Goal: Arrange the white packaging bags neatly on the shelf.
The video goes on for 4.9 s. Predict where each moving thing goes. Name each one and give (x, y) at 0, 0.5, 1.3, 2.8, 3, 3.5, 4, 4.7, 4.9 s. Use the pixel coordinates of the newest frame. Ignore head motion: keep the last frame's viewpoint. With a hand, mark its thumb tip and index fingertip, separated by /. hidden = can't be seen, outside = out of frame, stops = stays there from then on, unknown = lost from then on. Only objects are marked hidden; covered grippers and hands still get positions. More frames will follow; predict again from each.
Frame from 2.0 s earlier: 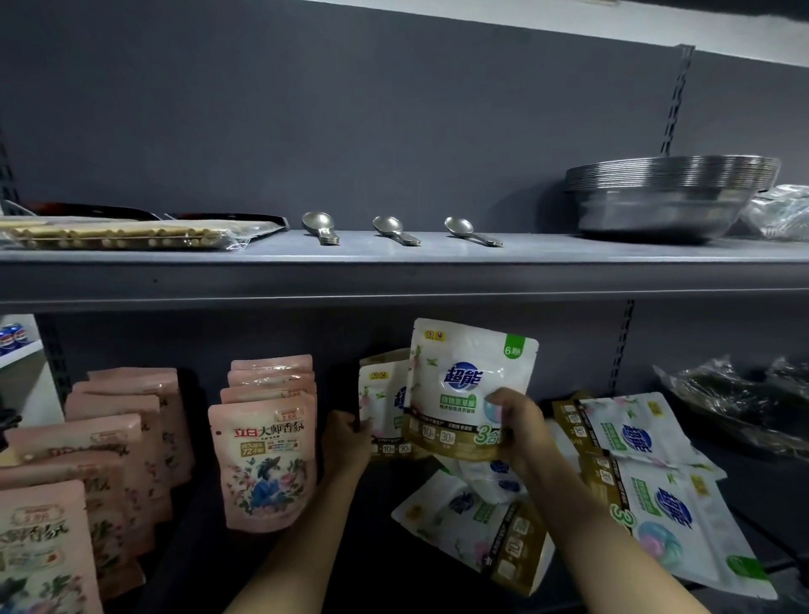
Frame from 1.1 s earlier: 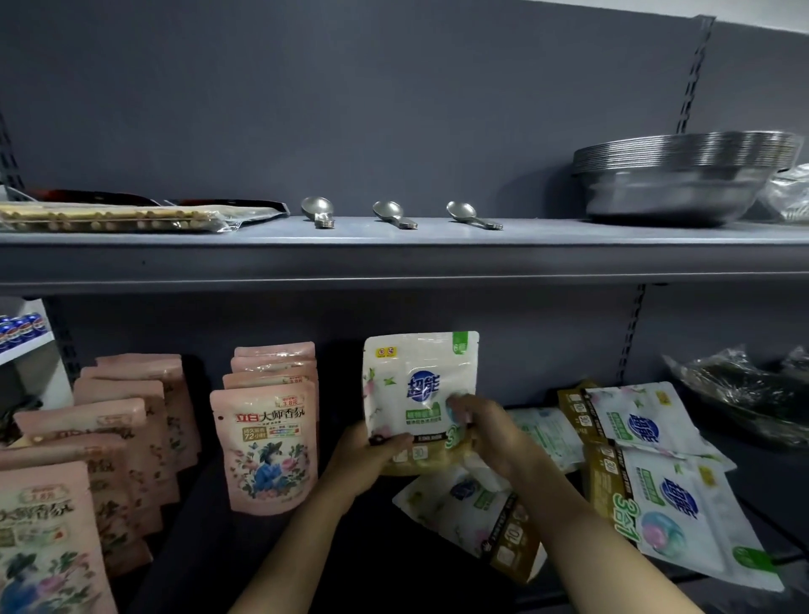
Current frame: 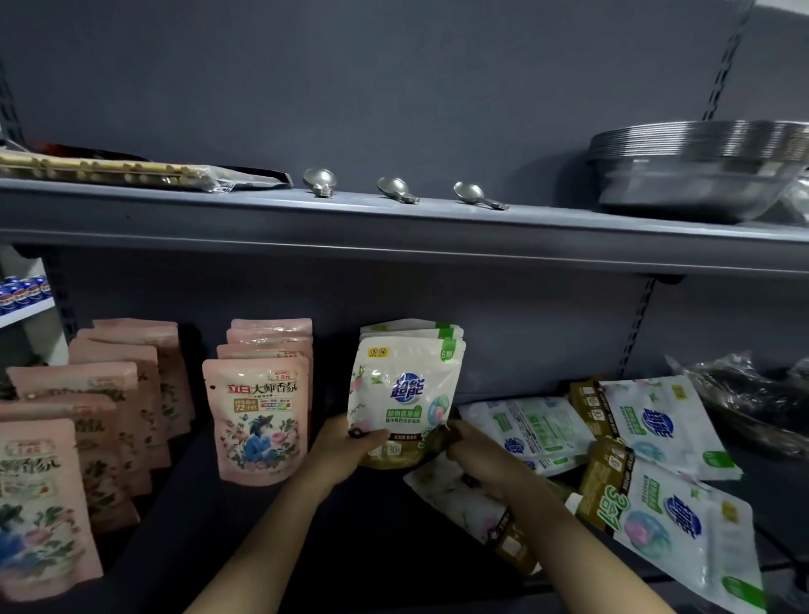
white detergent pouch: (402, 400) (415, 400) (410, 398) (426, 358) stops
white detergent pouch: (470, 509) (470, 509) (470, 509) (516, 449) (497, 441) (439, 419) (427, 433) (453, 451) (453, 451)
left hand: (390, 431)/(388, 407) (403, 437)/(401, 415) (384, 440)/(354, 418) (453, 453)/(452, 425) (448, 457)/(442, 423) (415, 446)/(380, 441) (404, 470)/(377, 450) (407, 407)/(338, 378) (432, 387)/(381, 355)
right hand: (453, 452)/(425, 429) (453, 456)/(429, 429) (453, 436)/(448, 434) (513, 488)/(484, 452) (500, 487)/(479, 438) (447, 449)/(467, 428) (440, 463)/(459, 441) (526, 465)/(533, 429) (573, 457)/(575, 430)

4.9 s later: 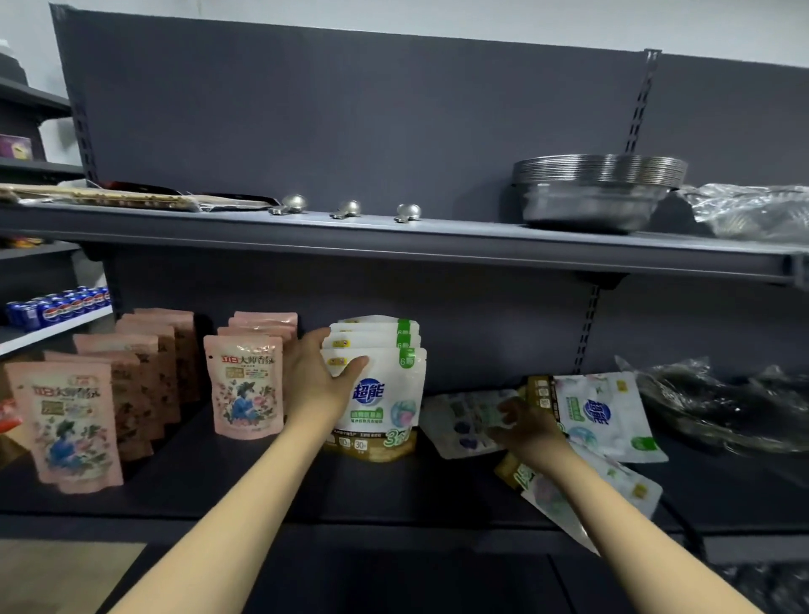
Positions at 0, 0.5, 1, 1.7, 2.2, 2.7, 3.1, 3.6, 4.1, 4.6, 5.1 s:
white detergent pouch: (600, 487) (571, 489) (564, 469) (548, 412) (459, 389) (371, 424) (366, 432) (363, 429) (365, 423) stops
left hand: (362, 356)/(329, 332) (504, 374)/(499, 368) (529, 397)/(527, 389) (531, 419)/(499, 367) (412, 352)/(418, 350) (322, 397)/(334, 399) (318, 410)/(335, 421) (305, 406)/(288, 376) (387, 338)/(397, 317) (512, 352)/(509, 335) (492, 405)/(470, 387)
right hand: (486, 424)/(497, 406) (574, 524)/(578, 465) (598, 484)/(596, 489) (585, 374)/(580, 370) (465, 413)/(504, 379) (385, 441)/(411, 426) (373, 450)/(404, 435) (417, 457)/(445, 432) (520, 432)/(523, 442) (579, 396)/(567, 399) (499, 432)/(490, 400)

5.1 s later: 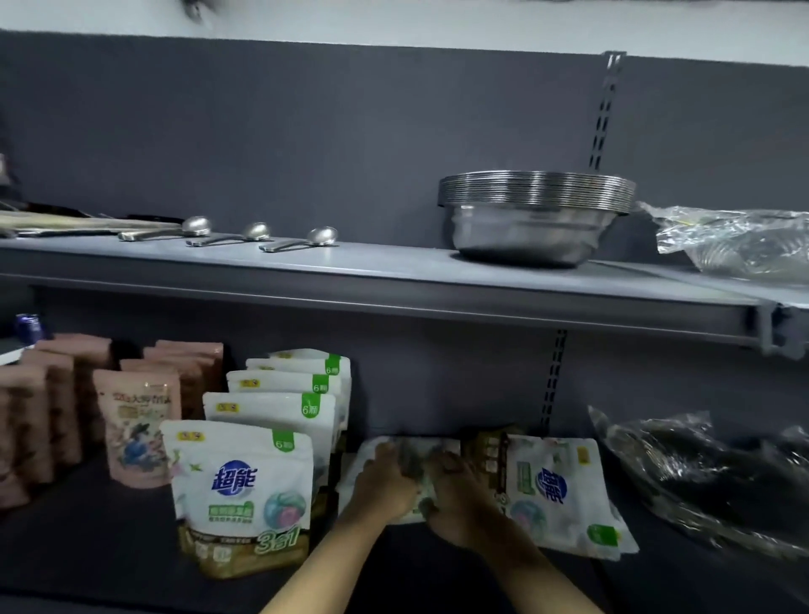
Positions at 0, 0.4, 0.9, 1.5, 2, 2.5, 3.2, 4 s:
white detergent pouch: hidden hidden (459, 388) (442, 391) (440, 402) stops
white detergent pouch: (407, 476) (407, 476) (407, 476) (407, 476) (407, 476) (407, 476) (407, 476) (421, 457)
left hand: (411, 467)/(396, 440) (407, 407)/(400, 380) (447, 411)/(420, 396) (402, 408)/(400, 406) (404, 423)/(401, 414) (400, 429)/(397, 429) (413, 412)/(399, 405) (417, 378)/(416, 369)
right hand: (426, 497)/(425, 455) (451, 430)/(446, 422) (495, 396)/(481, 403) (481, 413)/(482, 411) (476, 423)/(481, 420) (466, 424)/(479, 422) (429, 464)/(435, 459) (438, 451)/(430, 452)

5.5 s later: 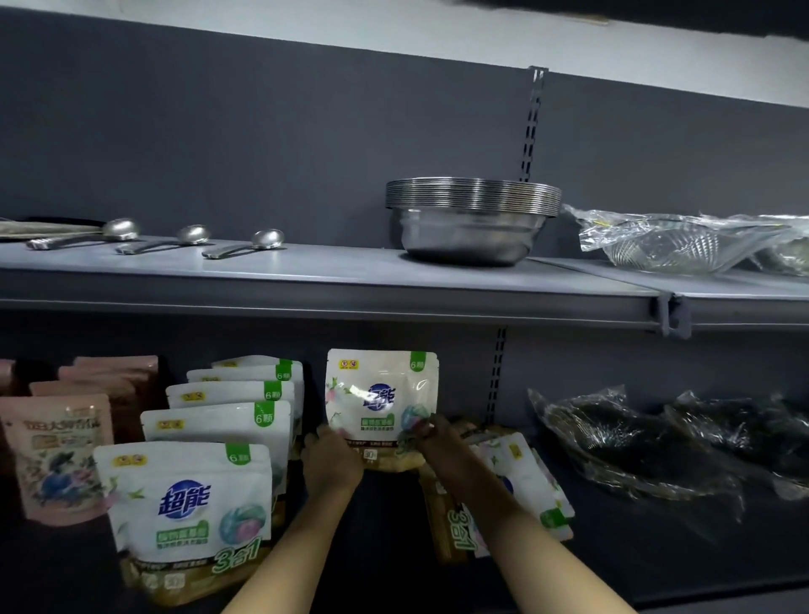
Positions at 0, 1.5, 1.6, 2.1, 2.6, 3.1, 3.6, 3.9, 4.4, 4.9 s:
white detergent pouch: (380, 409) (388, 410) (388, 409) (392, 406) (393, 408) (394, 369) stops
white detergent pouch: (496, 496) (496, 496) (496, 496) (499, 509) (496, 511) (508, 501) (452, 443) (395, 419) (376, 434) (394, 433)
left hand: (335, 440)/(326, 436) (366, 448)/(344, 421) (373, 449)/(359, 424) (372, 451)/(357, 428) (364, 444)/(339, 421) (395, 413)/(387, 399) (432, 430)/(423, 406) (376, 421)/(375, 417) (356, 437)/(355, 431) (386, 443)/(378, 434)
right hand: (416, 426)/(413, 425) (441, 441)/(439, 439) (451, 442)/(445, 446) (503, 452)/(545, 442) (511, 460)/(543, 461) (536, 439)/(541, 448) (454, 375)/(461, 389) (406, 380)/(437, 350) (395, 469)/(417, 451) (427, 466)/(436, 457)

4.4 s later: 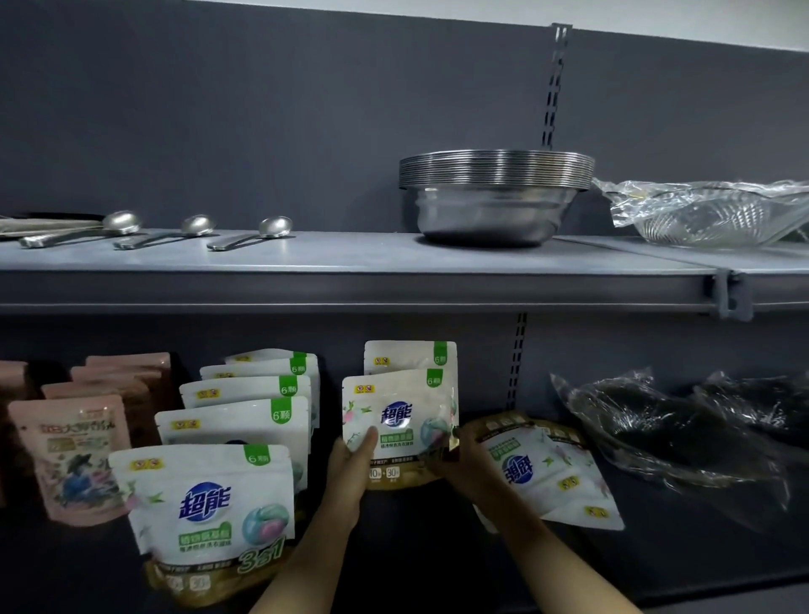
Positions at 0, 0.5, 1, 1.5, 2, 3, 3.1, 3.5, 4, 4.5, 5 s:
white detergent pouch: (398, 428) (417, 426) (419, 428) (430, 384) stops
white detergent pouch: (521, 471) (521, 471) (521, 471) (521, 471) (538, 478) (642, 451) (655, 455) (657, 474) (540, 441) (443, 488) (436, 465)
left hand: (376, 430)/(375, 423) (407, 435)/(398, 426) (388, 421)/(366, 402) (459, 404)/(431, 362) (476, 423)/(458, 382) (573, 431)/(539, 374) (597, 444)/(553, 373) (593, 442)/(572, 414) (498, 422)/(477, 408) (423, 487)/(403, 467) (420, 482)/(410, 457)
right hand: (417, 461)/(438, 442) (450, 457)/(458, 447) (454, 442)/(467, 437) (507, 482)/(545, 442) (554, 479)/(561, 452) (607, 387)/(608, 350) (612, 388)/(610, 346) (609, 403)/(619, 353) (516, 472)/(542, 442) (440, 521)/(471, 495) (435, 509)/(466, 477)

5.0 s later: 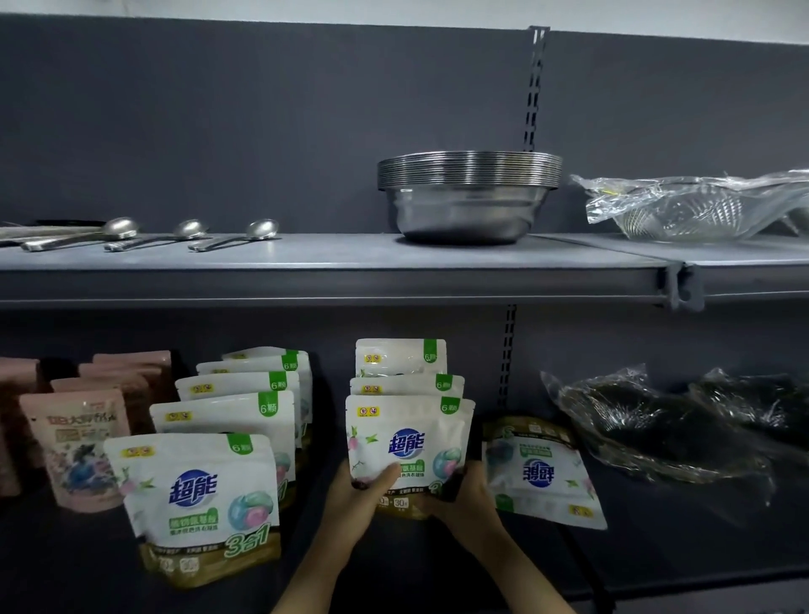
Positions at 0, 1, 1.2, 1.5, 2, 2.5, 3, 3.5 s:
white detergent pouch: (538, 471) (538, 471) (538, 471) (538, 471) (563, 476) (576, 438) (569, 515) (405, 538)
left hand: (401, 473)/(392, 450) (378, 456)/(332, 438) (409, 441)/(389, 426) (499, 436)/(492, 420) (506, 439)/(501, 420) (587, 507)/(540, 416) (521, 455)/(513, 434) (395, 478)/(399, 464)
right hand: (417, 500)/(449, 471) (440, 502)/(460, 456) (485, 482)/(482, 458) (531, 485)/(533, 468) (557, 505)/(534, 468) (582, 405)/(572, 406) (587, 406)/(587, 409) (427, 536)/(485, 460)

